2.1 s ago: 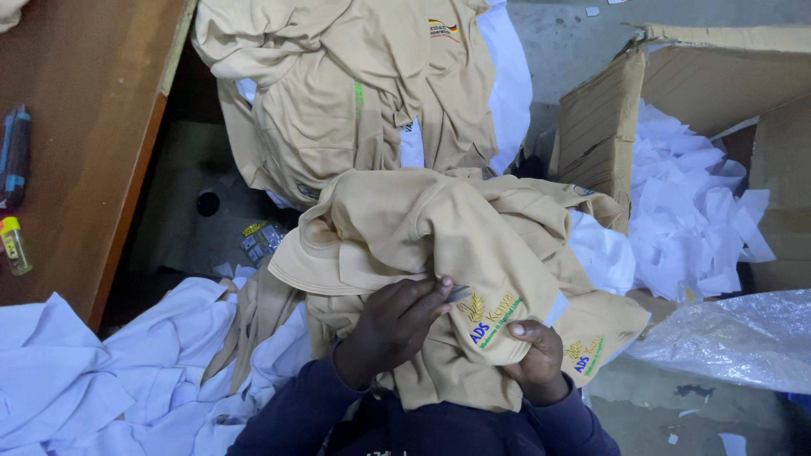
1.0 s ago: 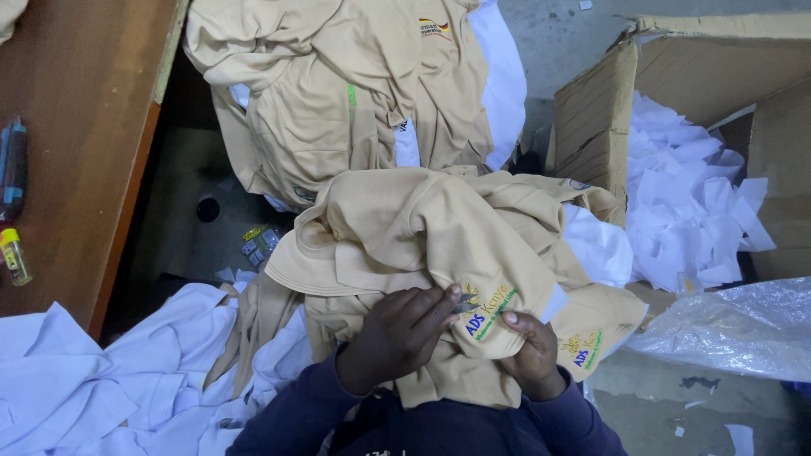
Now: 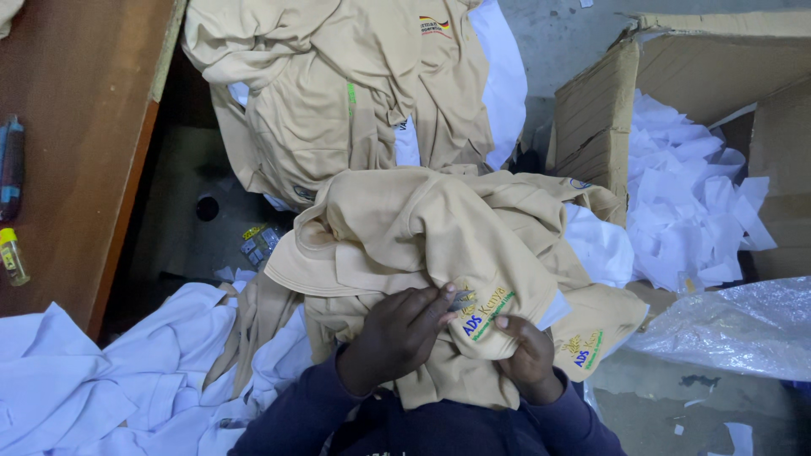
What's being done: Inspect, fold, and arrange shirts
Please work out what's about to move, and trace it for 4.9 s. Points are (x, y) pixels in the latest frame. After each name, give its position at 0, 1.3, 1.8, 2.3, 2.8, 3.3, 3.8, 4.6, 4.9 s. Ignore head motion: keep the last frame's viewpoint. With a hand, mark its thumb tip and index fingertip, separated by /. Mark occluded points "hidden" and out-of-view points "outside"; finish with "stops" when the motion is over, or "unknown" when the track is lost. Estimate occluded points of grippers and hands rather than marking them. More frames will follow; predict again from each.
left hand: (451, 317)/(454, 288) (452, 317)/(457, 290) (443, 313)/(463, 291) (444, 315)/(460, 294) (453, 323)/(458, 297) (449, 323)/(459, 298) (449, 323)/(455, 299) (451, 324)/(459, 301) (444, 322)/(462, 305)
right hand: (500, 320)/(489, 282) (507, 300)/(509, 267) (503, 303)/(500, 294) (485, 332)/(505, 306) (509, 299)/(508, 280) (480, 328)/(507, 299) (503, 309)/(504, 296) (480, 326)/(504, 297) (483, 328)/(503, 300)

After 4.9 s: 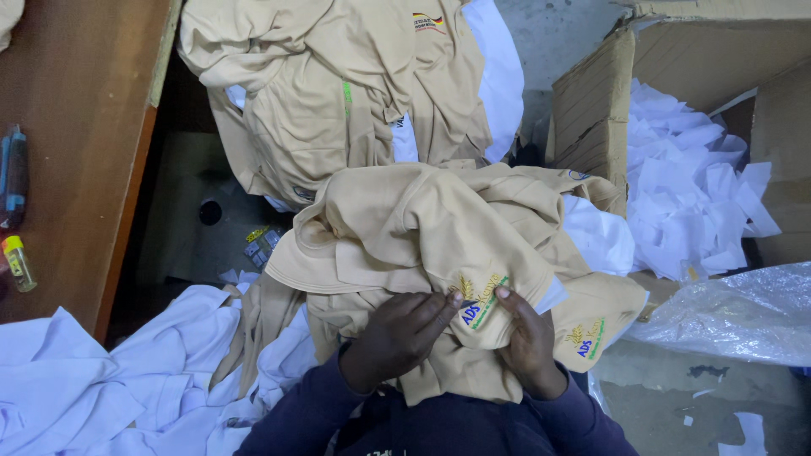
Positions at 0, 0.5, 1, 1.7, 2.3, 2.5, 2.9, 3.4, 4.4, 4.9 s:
small metal thread snips: (460, 303) (462, 302) (431, 288) (382, 266) (454, 296) (463, 301) (471, 296) (474, 294) (471, 292) (477, 290)
left hand: (442, 314)/(459, 297) (445, 313)/(459, 292) (470, 389)/(485, 385) (401, 252)/(409, 209) (453, 308)/(461, 262) (459, 316)/(469, 275) (455, 312)/(474, 285) (457, 305)/(477, 289) (444, 305)/(474, 286) (467, 307)/(482, 282)
right hand: (483, 320)/(501, 292) (486, 319)/(503, 292) (516, 284)/(514, 255) (523, 274)/(508, 258) (501, 275)/(508, 240) (506, 275)/(510, 242) (505, 274)/(506, 241) (501, 275)/(503, 245) (497, 274)/(502, 244) (508, 277)/(506, 253)

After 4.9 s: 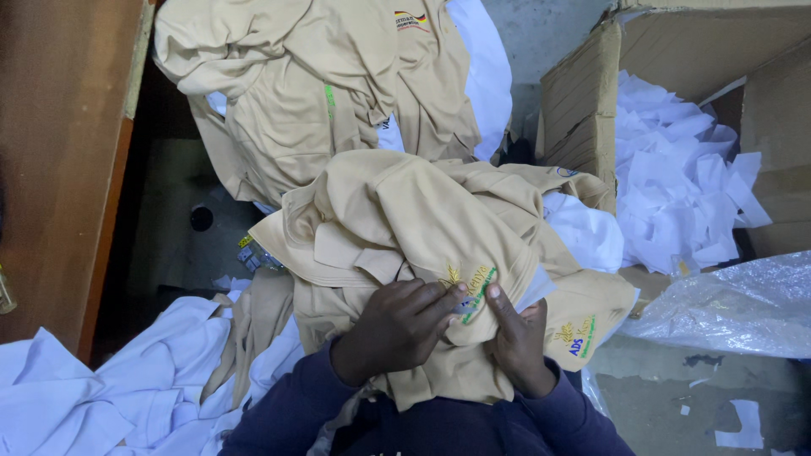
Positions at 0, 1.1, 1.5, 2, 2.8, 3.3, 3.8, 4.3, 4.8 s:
beige polo shirt with logos: (416, 262) (431, 266) (423, 271) (381, 329) (377, 396) (298, 388) (298, 306) (319, 266) (407, 336)
beige polo shirt with logos: (304, 30) (304, 30) (304, 30) (304, 30) (304, 30) (304, 30) (304, 30) (287, 14) (364, 159)
small metal thread snips: (461, 299) (464, 298) (463, 297) hidden hidden hidden hidden (310, 36) (435, 379)
left hand: (451, 316)/(465, 291) (454, 311)/(472, 291) (442, 309)/(472, 292) (459, 338)/(487, 323) (457, 429)/(495, 417) (362, 265)/(373, 237) (328, 135)/(331, 127) (299, 38)/(299, 40) (438, 350)/(452, 333)
right hand: (491, 285)/(489, 259) (493, 286)/(490, 256) (494, 286)/(486, 260) (489, 313)/(508, 285) (594, 326)/(584, 326) (411, 314)/(399, 256) (398, 302)/(392, 248) (397, 300)/(395, 244) (404, 309)/(399, 261)

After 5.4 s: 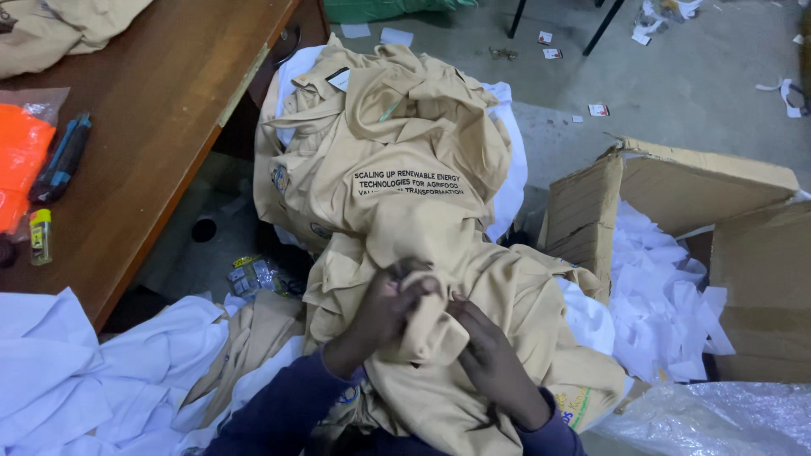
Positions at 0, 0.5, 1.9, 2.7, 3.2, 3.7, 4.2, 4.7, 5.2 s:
beige polo shirt with logos: (412, 247) (409, 303) (409, 321) (425, 317) (421, 309) stops
small metal thread snips: (395, 286) hidden (358, 322) (450, 319) (438, 393) (458, 347) (458, 345) (453, 344) (447, 330)
left hand: (433, 284)/(425, 272) outside (391, 304)/(390, 292) (457, 341)/(458, 289) (437, 413)/(466, 369) (454, 356)/(463, 338) (444, 355)/(468, 346) (454, 355)/(460, 327) (442, 341)/(445, 316)
right hand: (451, 338)/(437, 317) (490, 262)/(484, 244) (489, 322)/(480, 291) (490, 364)/(495, 331) (507, 339)/(506, 310) (506, 348)/(504, 313) (498, 353)/(521, 315) (508, 364)/(495, 321) (504, 371)/(479, 330)

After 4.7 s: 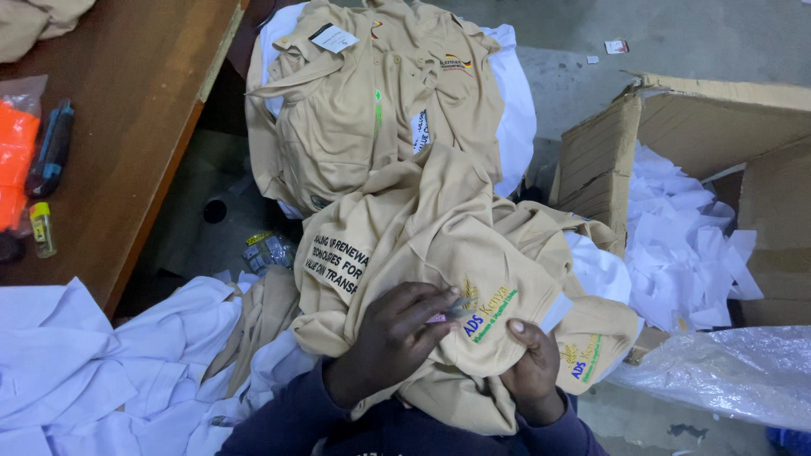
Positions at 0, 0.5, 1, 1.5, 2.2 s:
left hand: (455, 321)/(458, 292) (441, 307)/(442, 281) (456, 324)/(457, 297) (457, 328)/(453, 300) (447, 322)/(445, 301)
right hand: (512, 326)/(498, 282) (510, 332)/(483, 293) (517, 336)/(485, 292) (523, 334)/(494, 282) unknown

